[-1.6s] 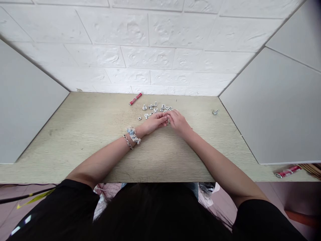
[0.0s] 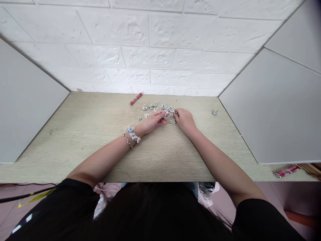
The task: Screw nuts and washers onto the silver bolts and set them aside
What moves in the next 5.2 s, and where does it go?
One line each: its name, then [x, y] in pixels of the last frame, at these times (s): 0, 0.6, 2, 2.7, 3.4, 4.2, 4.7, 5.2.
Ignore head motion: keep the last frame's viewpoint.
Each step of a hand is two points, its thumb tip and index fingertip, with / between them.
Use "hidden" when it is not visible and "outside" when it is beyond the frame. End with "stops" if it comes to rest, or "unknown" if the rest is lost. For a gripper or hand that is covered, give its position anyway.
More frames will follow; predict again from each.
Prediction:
silver nut: [176, 112] [175, 113] [171, 111] [167, 115] [167, 114] hidden hidden hidden
left hand: [166, 113]/[168, 115] [168, 114]/[167, 117] [168, 114]/[168, 116] [168, 117]/[169, 119] [167, 116]/[169, 118] [170, 121]/[171, 123] [170, 120]/[172, 121] [170, 118]/[171, 120]
right hand: [175, 114]/[173, 112] [175, 114]/[172, 112] [174, 112]/[169, 110] [171, 116]/[165, 115] [170, 114]/[167, 115] [169, 117]/[164, 118] stops

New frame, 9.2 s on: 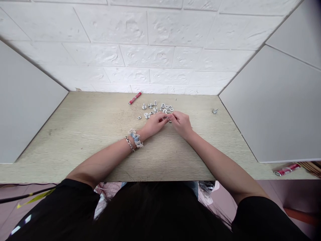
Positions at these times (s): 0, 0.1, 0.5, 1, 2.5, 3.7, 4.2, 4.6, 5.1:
right hand: [168, 114]/[173, 122] [170, 115]/[172, 124] [171, 116]/[169, 117] [167, 116]/[165, 114] [165, 117]/[168, 117] [168, 116]/[167, 113] [171, 113]/[169, 115] [167, 117]/[165, 115] [167, 117]/[164, 115]

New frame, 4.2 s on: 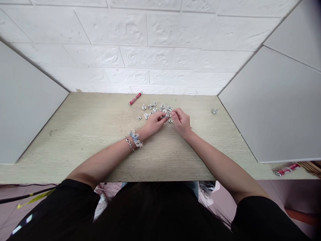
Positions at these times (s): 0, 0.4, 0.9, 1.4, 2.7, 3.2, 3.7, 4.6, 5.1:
left hand: [168, 117]/[168, 119] [166, 117]/[168, 118] [167, 117]/[168, 119] [165, 116]/[167, 113] [167, 114]/[167, 114] [167, 114]/[168, 114] [167, 113]/[166, 113] stops
right hand: [171, 113]/[169, 115] [166, 117]/[164, 115] [167, 117]/[163, 115] [166, 116]/[164, 115] [175, 110]/[177, 124] [169, 114]/[163, 116] [169, 113]/[165, 120] [166, 117]/[164, 114] [166, 115]/[164, 113]

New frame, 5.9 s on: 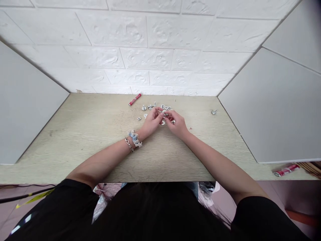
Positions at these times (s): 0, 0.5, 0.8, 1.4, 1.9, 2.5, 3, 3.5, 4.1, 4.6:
left hand: [165, 112]/[163, 112] [166, 114]/[164, 116] [165, 111]/[162, 116] [165, 111]/[161, 116] [166, 112]/[162, 114] [165, 111]/[162, 116] [164, 109]/[161, 121] [166, 112]/[162, 118] stops

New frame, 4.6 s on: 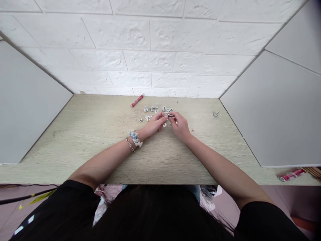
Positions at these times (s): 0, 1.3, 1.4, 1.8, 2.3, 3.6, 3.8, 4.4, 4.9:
left hand: [169, 115]/[164, 119] [167, 114]/[164, 121] [166, 112]/[165, 122] [166, 114]/[165, 121] [167, 115]/[166, 118] [163, 109]/[162, 120] [167, 112]/[163, 123] [166, 111]/[163, 123] [163, 110]/[162, 121]

